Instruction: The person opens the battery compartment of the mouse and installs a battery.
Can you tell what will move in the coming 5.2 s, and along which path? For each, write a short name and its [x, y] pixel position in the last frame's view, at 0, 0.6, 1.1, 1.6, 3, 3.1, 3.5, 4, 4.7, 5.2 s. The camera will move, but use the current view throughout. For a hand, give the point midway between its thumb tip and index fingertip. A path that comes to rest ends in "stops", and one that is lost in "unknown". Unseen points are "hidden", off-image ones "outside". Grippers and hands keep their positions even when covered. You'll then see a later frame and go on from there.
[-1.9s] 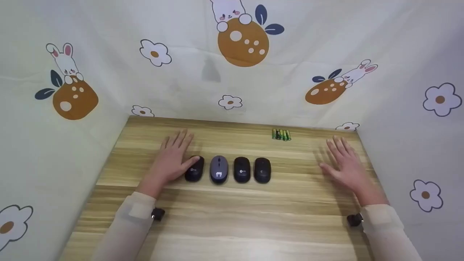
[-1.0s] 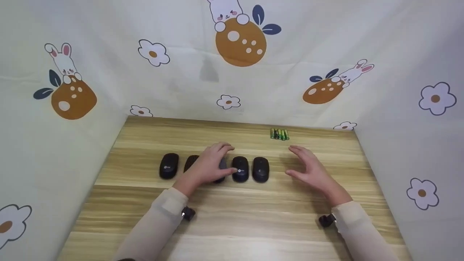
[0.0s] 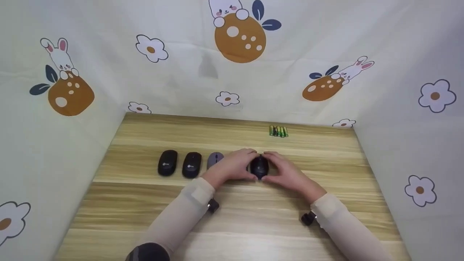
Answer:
dark gray wireless mouse: [260, 167] [260, 167] [264, 161] [264, 158] [260, 162] [261, 163] [260, 166] [261, 167] [261, 168] [262, 170]
left hand: [255, 169] [257, 169] [261, 162] [260, 160] [258, 155] [258, 155] [258, 157] [258, 160] [259, 162] [259, 165]
right hand: [259, 169] [259, 169] [263, 163] [262, 160] [261, 158] [260, 158] [259, 160] [260, 160] [260, 159] [264, 154]

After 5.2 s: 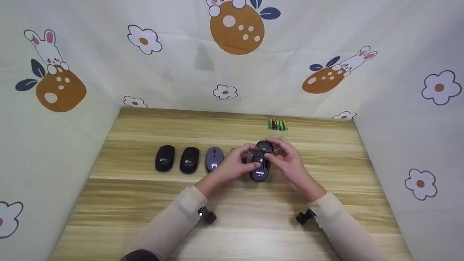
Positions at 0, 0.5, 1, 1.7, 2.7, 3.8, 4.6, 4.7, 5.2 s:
curved black battery cover: [265, 146] [274, 140] [286, 135] [288, 135] [285, 138] [285, 141] stops
right hand: [263, 149] [271, 143] [282, 139] [283, 139] [281, 141] [282, 140] [283, 127] stops

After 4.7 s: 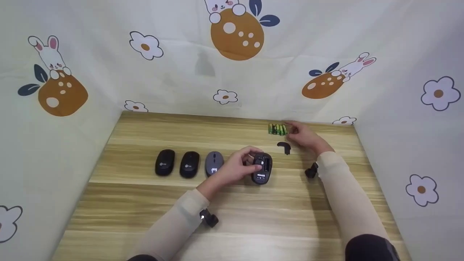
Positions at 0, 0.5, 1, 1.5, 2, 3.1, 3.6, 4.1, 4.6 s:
green AA battery: [286, 130] [285, 130] [287, 132] [279, 137] [282, 136] [279, 138] [273, 145] [268, 154] [266, 159]
right hand: [282, 131] [281, 132] [286, 134] [278, 140] [281, 139] [277, 137] [272, 143] [266, 152] [263, 157]

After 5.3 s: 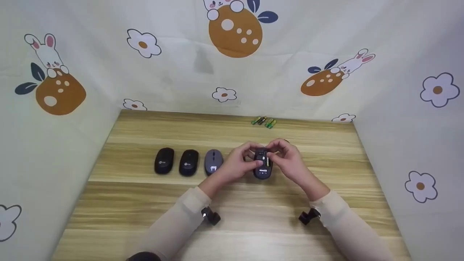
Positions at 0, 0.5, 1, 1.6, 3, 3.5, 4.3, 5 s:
dark gray wireless mouse: [263, 163] [264, 163] [263, 158] [267, 154] [270, 147] stops
green AA battery: [268, 159] [268, 160] [266, 153] [271, 149] [273, 143] stops
left hand: [260, 157] [261, 157] [258, 151] [263, 155] [266, 151] [266, 150] [259, 147] [239, 163]
right hand: [264, 153] [265, 153] [261, 162] [266, 156] [267, 151] [267, 151] [266, 150] [246, 163]

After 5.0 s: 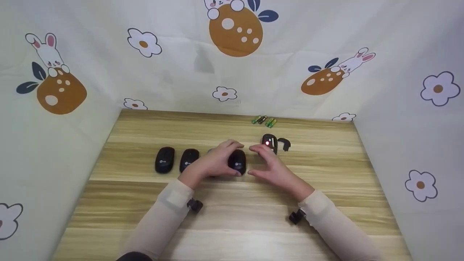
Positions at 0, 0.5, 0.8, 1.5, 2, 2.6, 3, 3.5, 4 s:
black wireless mouse with white logo: [237, 162] [238, 162] [237, 163] [240, 163] [246, 157] [249, 154] stops
left hand: [239, 162] [234, 165] [235, 166] [238, 165] [241, 158] [245, 157] [246, 157] stops
right hand: [246, 162] [238, 166] [237, 165] [239, 166] [244, 160] [249, 157] stops

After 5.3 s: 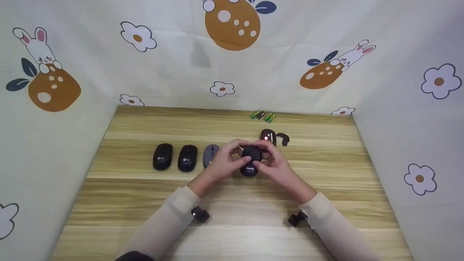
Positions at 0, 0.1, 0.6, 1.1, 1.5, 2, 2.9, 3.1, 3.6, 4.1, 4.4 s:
curved black battery cover: [253, 150] [253, 151] [253, 152] [254, 150] [256, 149] [263, 143] [294, 134] [297, 135] stops
right hand: [250, 156] [250, 156] [250, 158] [252, 155] [255, 153] [262, 146] [292, 135] [295, 136] [297, 138] stops

